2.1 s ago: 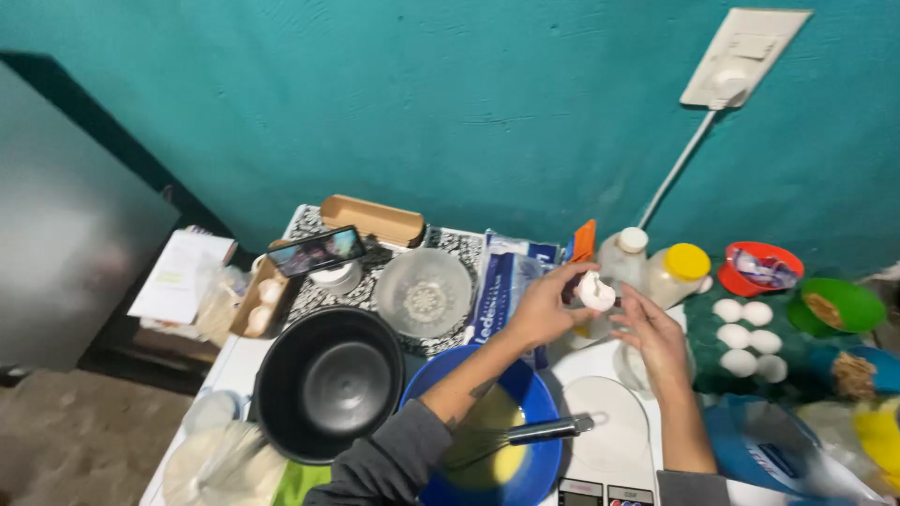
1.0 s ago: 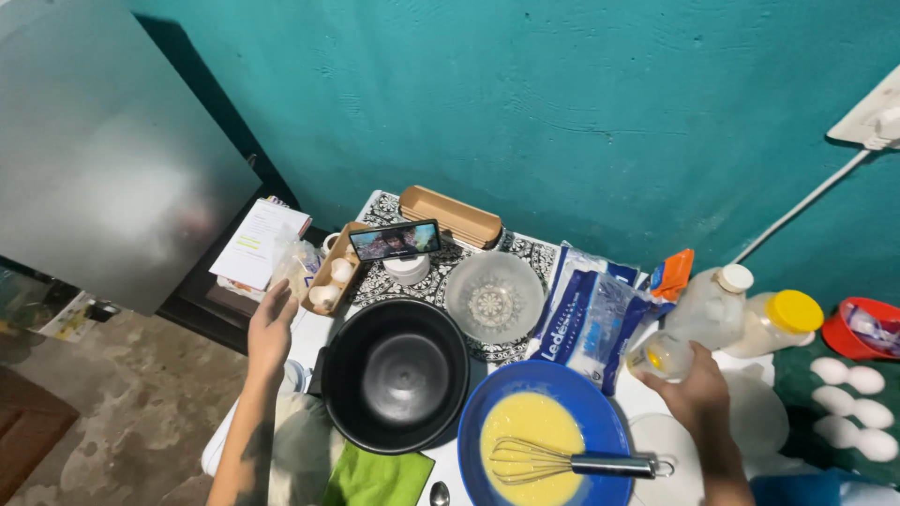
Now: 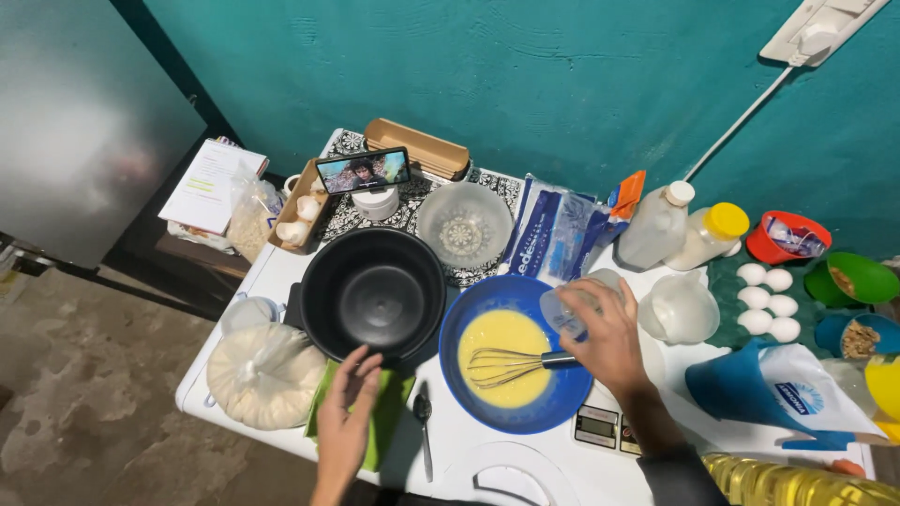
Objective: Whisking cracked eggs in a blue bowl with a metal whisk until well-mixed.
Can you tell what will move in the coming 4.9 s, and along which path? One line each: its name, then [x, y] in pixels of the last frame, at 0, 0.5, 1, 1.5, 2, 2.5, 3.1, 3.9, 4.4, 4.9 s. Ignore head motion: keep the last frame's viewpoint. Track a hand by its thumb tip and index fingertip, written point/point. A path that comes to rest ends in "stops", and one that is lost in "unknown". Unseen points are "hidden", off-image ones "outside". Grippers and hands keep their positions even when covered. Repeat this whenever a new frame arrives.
clear plastic cup: [579, 304] [578, 283] [583, 264] [613, 244] [658, 237] [600, 253] [634, 274] stops
green cloth: [368, 412] [368, 412] [368, 412] [368, 412] [368, 412] [368, 412] [362, 398] [374, 402] [365, 451] [358, 470]
left hand: [372, 379]/[364, 352] [386, 398]/[381, 370] [389, 403]/[384, 376] [395, 408]/[389, 378] [395, 409]/[389, 378] [404, 405]/[401, 375] [372, 406]/[363, 385] [340, 422]/[334, 408] [385, 462]/[377, 453] [334, 475]/[305, 477]
right hand: [566, 334]/[559, 293] [569, 315]/[531, 296] [558, 307]/[522, 290] [564, 287]/[530, 286] [574, 289]/[549, 284] [577, 271]/[622, 223] [620, 279]/[670, 259] [520, 352]/[530, 319] unknown

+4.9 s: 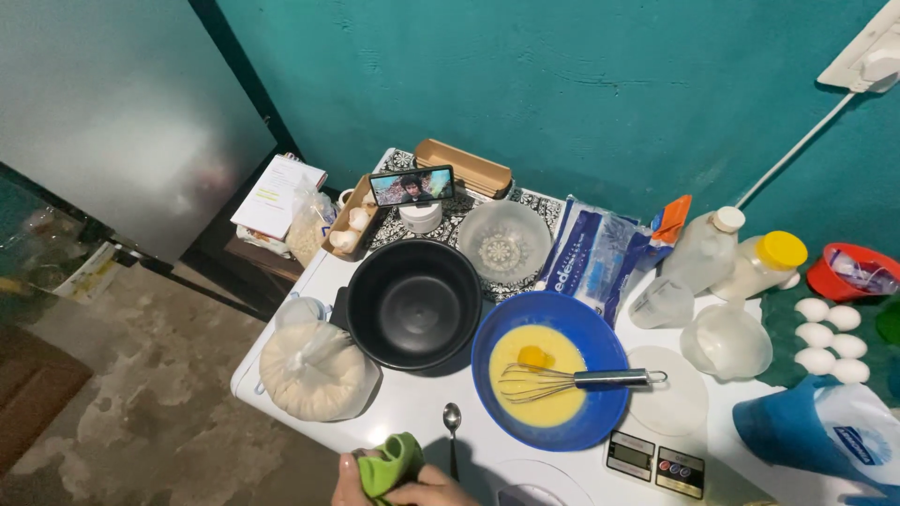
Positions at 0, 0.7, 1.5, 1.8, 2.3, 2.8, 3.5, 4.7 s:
green cloth: [390, 465] [403, 454] [405, 421] [400, 411] [412, 398] stops
metal whisk: [577, 379] [577, 379] [577, 379] [577, 379] [585, 401] [582, 399] [571, 399] [592, 409]
blue mixing bowl: [550, 370] [550, 370] [550, 370] [550, 370] [558, 377] [555, 375] [558, 395] [547, 404]
left hand: [366, 466]/[340, 466] [406, 484]/[395, 446] [399, 436]/[390, 403] [426, 425]/[429, 395] [499, 393]/[482, 353] [497, 411]/[483, 349] [486, 443]/[484, 367] [479, 445]/[478, 373]

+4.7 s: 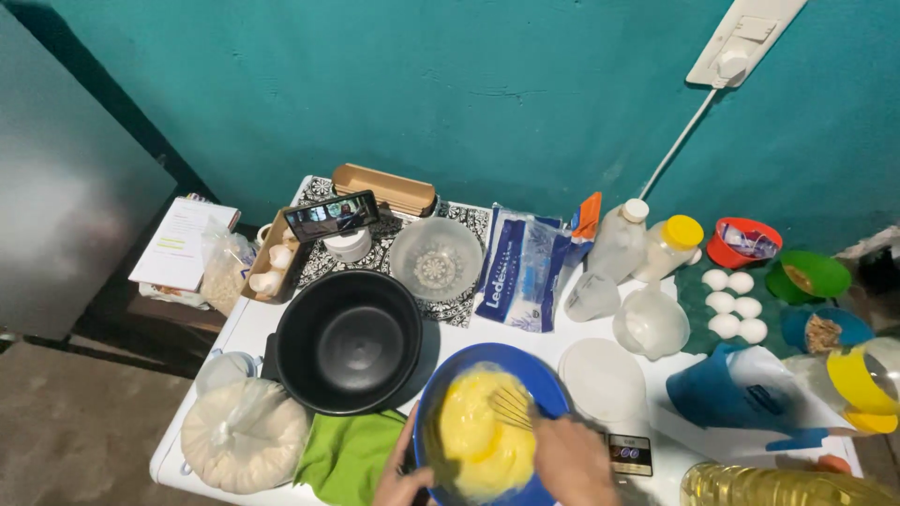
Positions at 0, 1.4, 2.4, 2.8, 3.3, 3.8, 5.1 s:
metal whisk: [537, 420] [508, 472] [518, 412] [494, 478] [499, 419] [543, 413] [487, 447]
left hand: [431, 483]/[421, 407] [426, 470]/[419, 397] [430, 484]/[429, 400] [425, 473]/[420, 393] [432, 468]/[429, 391] [439, 460]/[434, 383] [430, 461]/[425, 386]
right hand: [532, 457]/[515, 420] [529, 467]/[510, 434] [534, 464]/[527, 448] [523, 478]/[515, 454] [525, 459]/[511, 426] [542, 446]/[524, 416] [521, 458]/[506, 423]

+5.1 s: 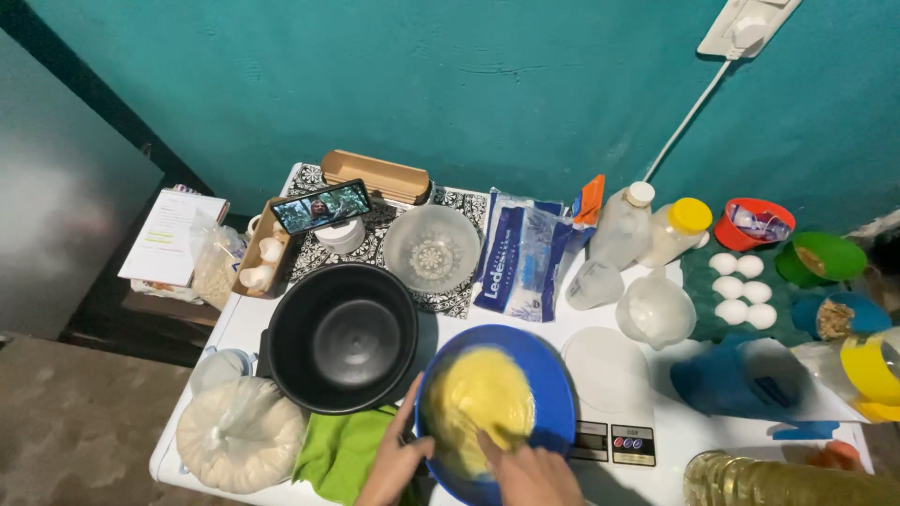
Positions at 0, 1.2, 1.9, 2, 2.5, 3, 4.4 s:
metal whisk: [485, 443] [509, 470] [528, 447] [539, 408] [494, 447] [522, 450] [539, 404]
left hand: [428, 458]/[421, 382] [433, 455]/[428, 379] [430, 452]/[423, 377] [431, 457]/[424, 380] [436, 455]/[422, 378] [423, 449]/[414, 378] [439, 443]/[426, 371]
right hand: [521, 454]/[505, 418] [535, 451]/[528, 432] [541, 453]/[519, 424] [540, 439]/[520, 410] [523, 456]/[512, 435] [527, 470]/[516, 444] [541, 415]/[536, 409]

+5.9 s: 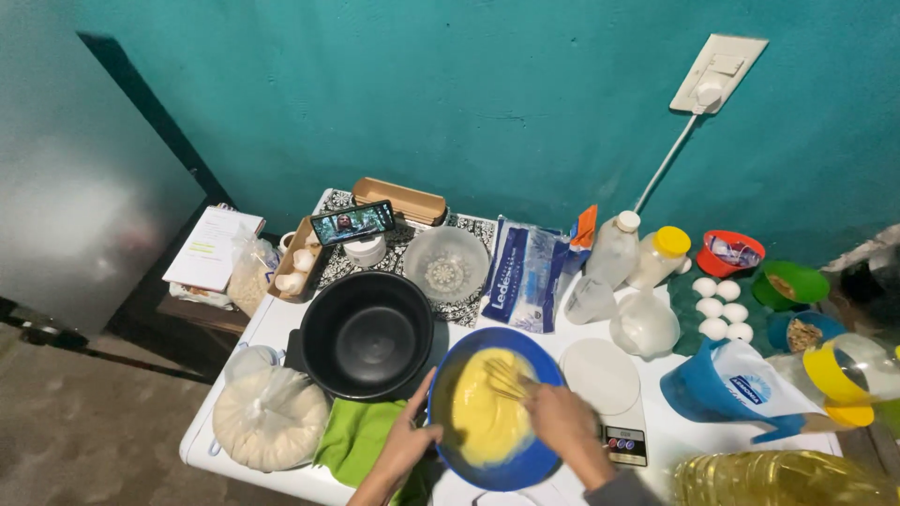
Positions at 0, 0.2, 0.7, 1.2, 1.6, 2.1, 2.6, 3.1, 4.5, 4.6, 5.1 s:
metal whisk: [525, 394] [532, 434] [501, 423] [547, 411] [525, 395] [530, 441] [504, 425] [539, 391] [532, 434] [542, 384] [526, 438]
left hand: [434, 435]/[430, 370] [428, 436]/[428, 368] [443, 442]/[441, 372] [442, 434]/[438, 368] [446, 435]/[441, 366] [439, 434]/[438, 366] [449, 424]/[449, 357] [441, 428]/[443, 361] stops
right hand: [520, 423]/[521, 412] [529, 440]/[520, 421] [519, 436]/[514, 418] [536, 431]/[533, 416] [527, 423]/[520, 402] [535, 445]/[524, 424] [525, 433]/[515, 408] [532, 424]/[528, 416] [535, 427]/[526, 410] [532, 410]/[525, 398] [532, 435]/[522, 414]

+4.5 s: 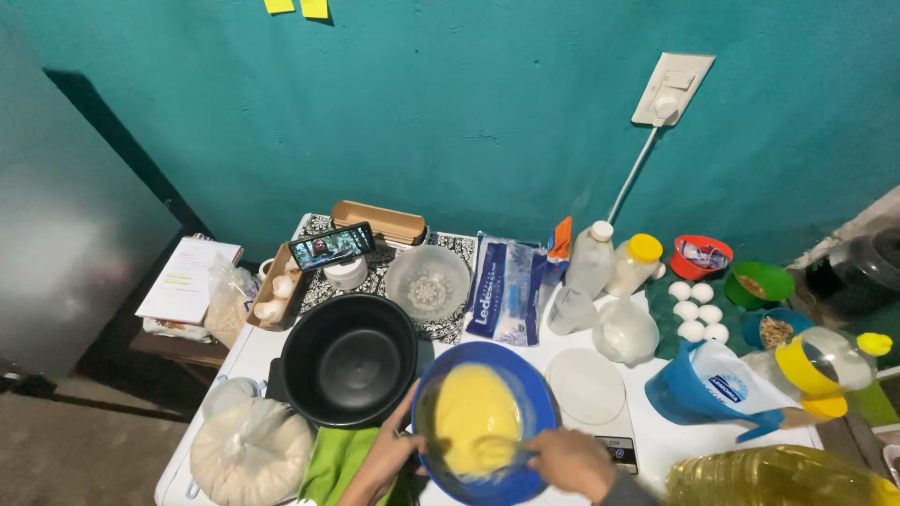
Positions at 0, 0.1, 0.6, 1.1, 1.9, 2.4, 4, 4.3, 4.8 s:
metal whisk: [519, 453] [526, 402] [513, 458] [491, 416] [532, 415] [526, 455] [502, 407] [517, 427] [515, 436]
blue mixing bowl: [484, 422] [491, 414] [483, 423] [497, 414] [495, 424] [493, 431] [498, 419] [489, 402] [491, 405]
left hand: [427, 443]/[422, 378] [430, 447]/[426, 379] [424, 448]/[422, 380] [434, 446]/[435, 375] [432, 449]/[430, 378] [434, 449]/[435, 377] [437, 448]/[432, 381] [429, 436]/[421, 381] [414, 431]/[431, 422]
right hand: [521, 446]/[511, 428] [517, 429]/[510, 416] [519, 454]/[508, 433] [509, 436]/[506, 433] [518, 442]/[521, 434] [532, 451]/[522, 435] [509, 433]/[505, 417] [520, 446]/[505, 418] [434, 503]/[435, 491]

